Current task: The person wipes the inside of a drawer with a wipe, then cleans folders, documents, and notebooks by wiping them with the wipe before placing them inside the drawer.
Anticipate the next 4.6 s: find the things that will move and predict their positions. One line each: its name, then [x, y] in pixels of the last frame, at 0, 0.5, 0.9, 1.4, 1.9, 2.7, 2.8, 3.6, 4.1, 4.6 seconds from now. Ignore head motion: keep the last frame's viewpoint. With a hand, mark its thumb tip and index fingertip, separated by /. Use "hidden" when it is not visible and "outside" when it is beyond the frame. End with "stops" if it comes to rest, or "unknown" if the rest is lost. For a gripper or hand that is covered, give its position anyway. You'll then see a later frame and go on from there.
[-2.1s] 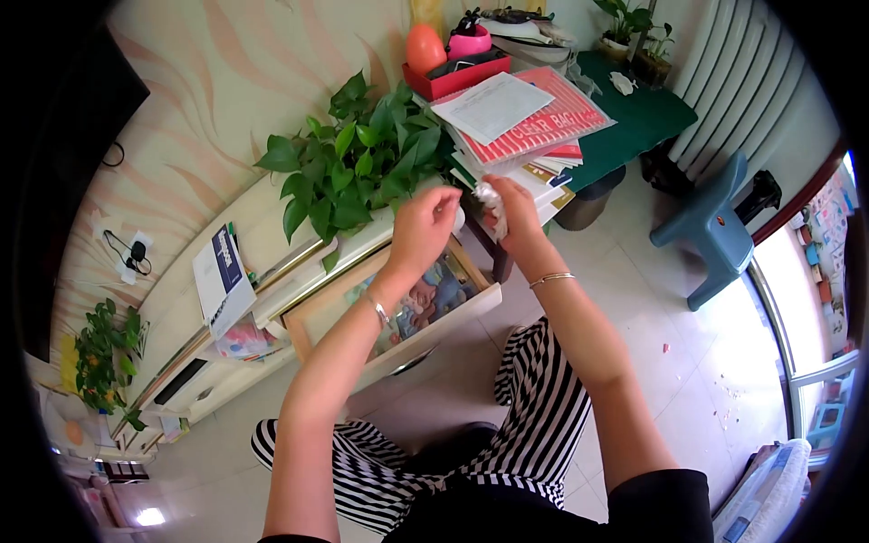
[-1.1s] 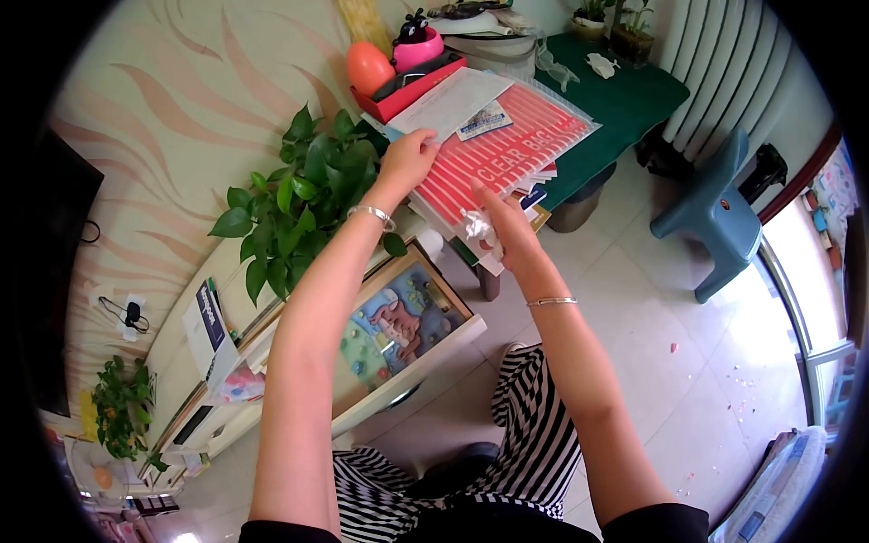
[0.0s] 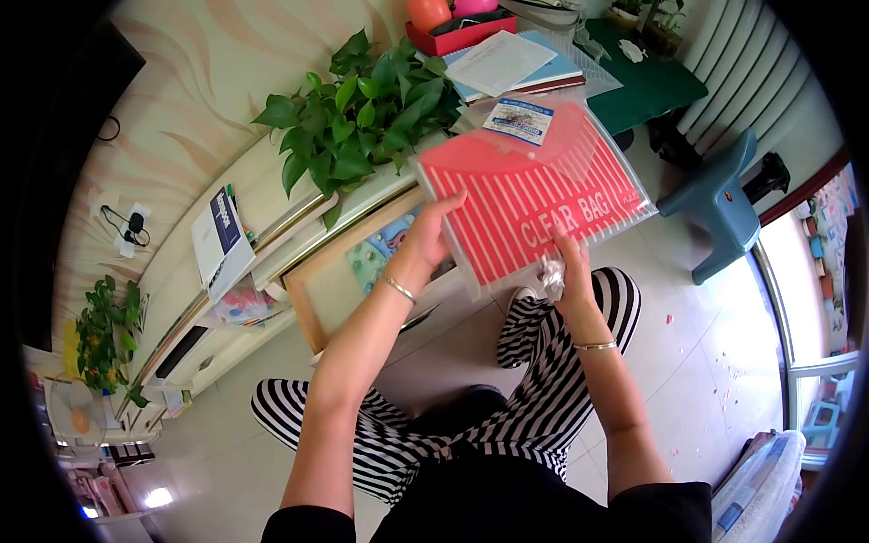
crumpled white wipe: [551, 277] [582, 246] [536, 334] [454, 385] [339, 303] hidden hidden [454, 295] [458, 233] hidden
red striped CLEAR BAG folder: [532, 193] [558, 181] [528, 251] [370, 319] [356, 369] [346, 344] [344, 350] [367, 360] [387, 271] [402, 259]
left hand: [462, 191]/[474, 186] [487, 158]/[501, 163] [455, 263]/[467, 249] [356, 366]/[349, 340] [353, 411]/[344, 387] [334, 392]/[330, 371] [328, 402]/[325, 379] [311, 404]/[319, 382] [337, 301]/[346, 299] [369, 297]/[366, 294]
right hand: [559, 227]/[550, 219] [587, 197]/[580, 196] [542, 286]/[540, 276] [444, 358]/[445, 364] [332, 286]/[333, 280] [362, 390]/[362, 386] [385, 347]/[387, 341] [419, 287]/[426, 287] [427, 229]/[450, 226] [448, 234]/[456, 230]

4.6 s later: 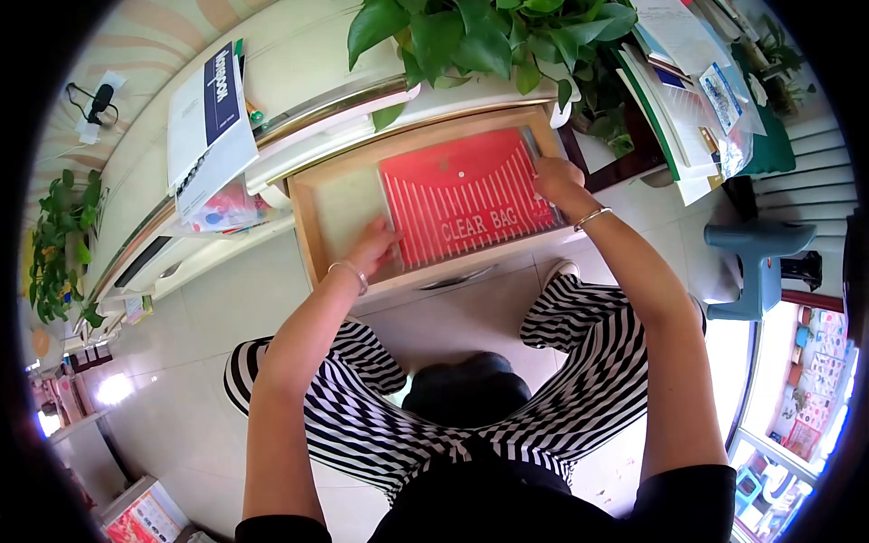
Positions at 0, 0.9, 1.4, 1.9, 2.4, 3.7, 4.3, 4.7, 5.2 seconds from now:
crumpled white wipe: hidden hidden hidden [527, 216] [706, 178] [558, 345] [503, 238] [545, 220] [534, 186]
red striped CLEAR BAG folder: [464, 197] [468, 194] [467, 193] [474, 189] [482, 190] stops
clear plastic bag with blue label: [720, 98] [720, 98] [720, 98] [720, 98] [720, 98] [467, 228] [435, 289] [453, 203] [478, 185]
left hand: [403, 231]/[399, 226] [446, 261]/[420, 239] [422, 251]/[393, 227] [426, 227]/[415, 214] [675, 134]/[668, 132] [400, 315]/[441, 257] [372, 333]/[407, 296] [430, 214]/[437, 206] [461, 190]/[448, 156]
right hand: [533, 186]/[542, 183] [517, 239]/[527, 214] [513, 219]/[533, 197] [521, 203]/[536, 188] [718, 144]/[701, 151] [565, 290]/[548, 310] [490, 201]/[499, 187] [523, 187]/[516, 191] [535, 166]/[543, 158]

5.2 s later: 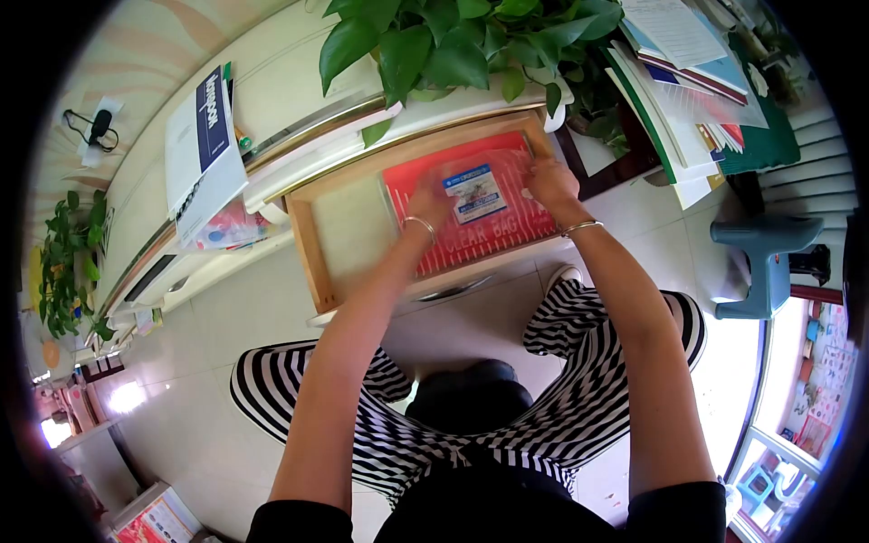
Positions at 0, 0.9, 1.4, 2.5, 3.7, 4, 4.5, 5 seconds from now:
crumpled white wipe: [530, 193] [600, 164] [670, 139] [563, 366] [466, 319] [459, 310] stops
clear plastic bag with blue label: [475, 193] [473, 191] [453, 182] stops
white receipt pad: [672, 30] [672, 30] [672, 30] [521, 201] [467, 215] [462, 223] [455, 240] [458, 238]
left hand: [455, 200]/[440, 167] [477, 224]/[456, 169] [597, 131]/[604, 109] [482, 200]/[530, 202] [446, 300]/[434, 241] [432, 296]/[429, 238] [393, 262]/[431, 268] [418, 284]/[422, 261]
right hand: [529, 172]/[537, 164] [506, 193]/[511, 179] [684, 108]/[673, 107] [558, 330]/[552, 336] [424, 278]/[434, 267] [426, 275]/[436, 261] [428, 280]/[441, 271] [421, 282]/[444, 265]

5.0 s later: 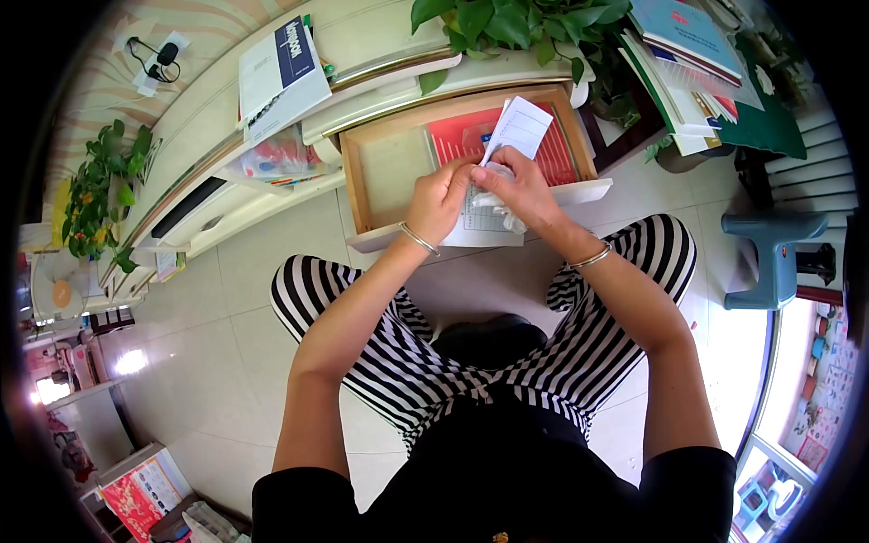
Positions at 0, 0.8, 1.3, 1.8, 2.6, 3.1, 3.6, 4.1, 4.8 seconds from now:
crumpled white wipe: [501, 210] [536, 191] [560, 194] [541, 192] [552, 170] [566, 185] [559, 165] hidden hidden
white receipt pad: [500, 163] [451, 151] [448, 162] [465, 170] [468, 185] [497, 172] [503, 148] [505, 145] [508, 152]
left hand: [474, 170]/[476, 160] [381, 149]/[386, 146] [363, 154]/[369, 151] [404, 151]/[413, 151] [437, 184]/[453, 159] [443, 165]/[445, 161] [460, 137]/[453, 125] [499, 168]/[497, 128] [518, 133]/[518, 120]
right hand: [474, 177]/[489, 175] [533, 160]/[522, 159] [555, 159]/[545, 162] [530, 159]/[523, 164] [531, 158]/[533, 142] [552, 163]/[553, 166] [551, 145]/[554, 145] [529, 153]/[534, 131] [558, 122]/[558, 123]

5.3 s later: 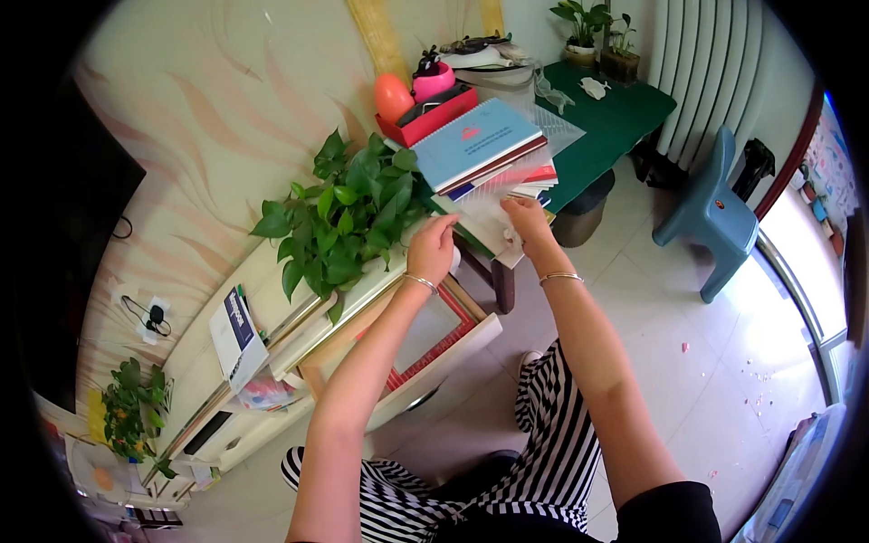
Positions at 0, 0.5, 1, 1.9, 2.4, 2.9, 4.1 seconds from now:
crumpled white wipe: [513, 238] [498, 216] [533, 215] [605, 213] [567, 287] [444, 329] [333, 398]
transparent striped folder with green leaflet: [516, 166] [516, 166] [539, 154] [559, 185] [442, 276] [360, 384] [338, 416]
left hand: [450, 229]/[457, 218] [485, 194]/[486, 187] [496, 160]/[496, 175] [491, 178]/[490, 177] [319, 287]/[371, 258] [366, 444]/[369, 422] [364, 453]/[362, 434]
right hand: [501, 200]/[496, 210] [494, 191]/[491, 196] [533, 190]/[527, 193] [604, 188]/[594, 161] [545, 268]/[523, 265] [415, 325]/[407, 323] [344, 403]/[321, 402]

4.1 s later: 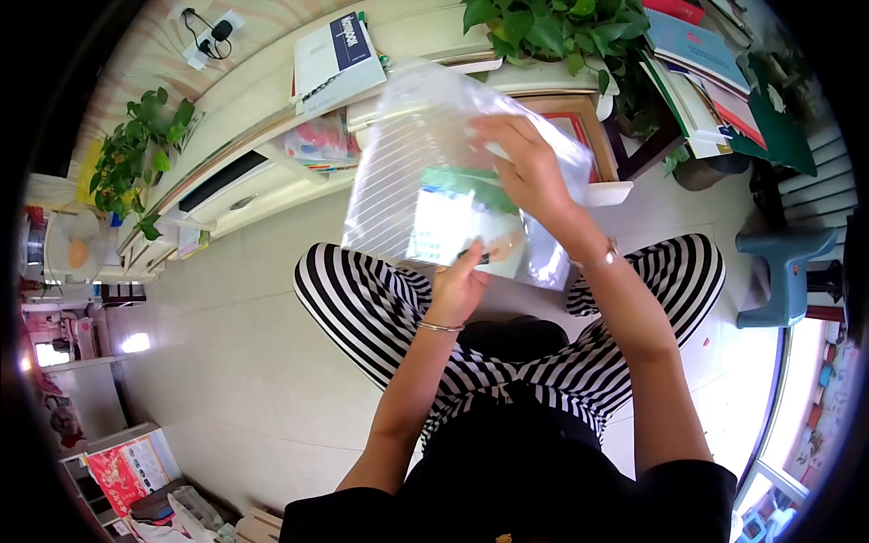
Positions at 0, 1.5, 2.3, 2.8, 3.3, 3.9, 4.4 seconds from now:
crumpled white wipe: [497, 151] [609, 169] hidden hidden hidden hidden hidden
transparent striped folder with green leaflet: [462, 183] [521, 172] [528, 148] stops
left hand: [478, 244]/[481, 220] [436, 197]/[447, 187] [471, 193]/[458, 178] [490, 188]/[479, 155] unknown
right hand: [503, 166]/[480, 148] [595, 164]/[594, 161] [584, 158]/[588, 153] [566, 188]/[583, 176] [565, 196]/[579, 154] [577, 190]/[578, 159] [570, 174]/[576, 161]

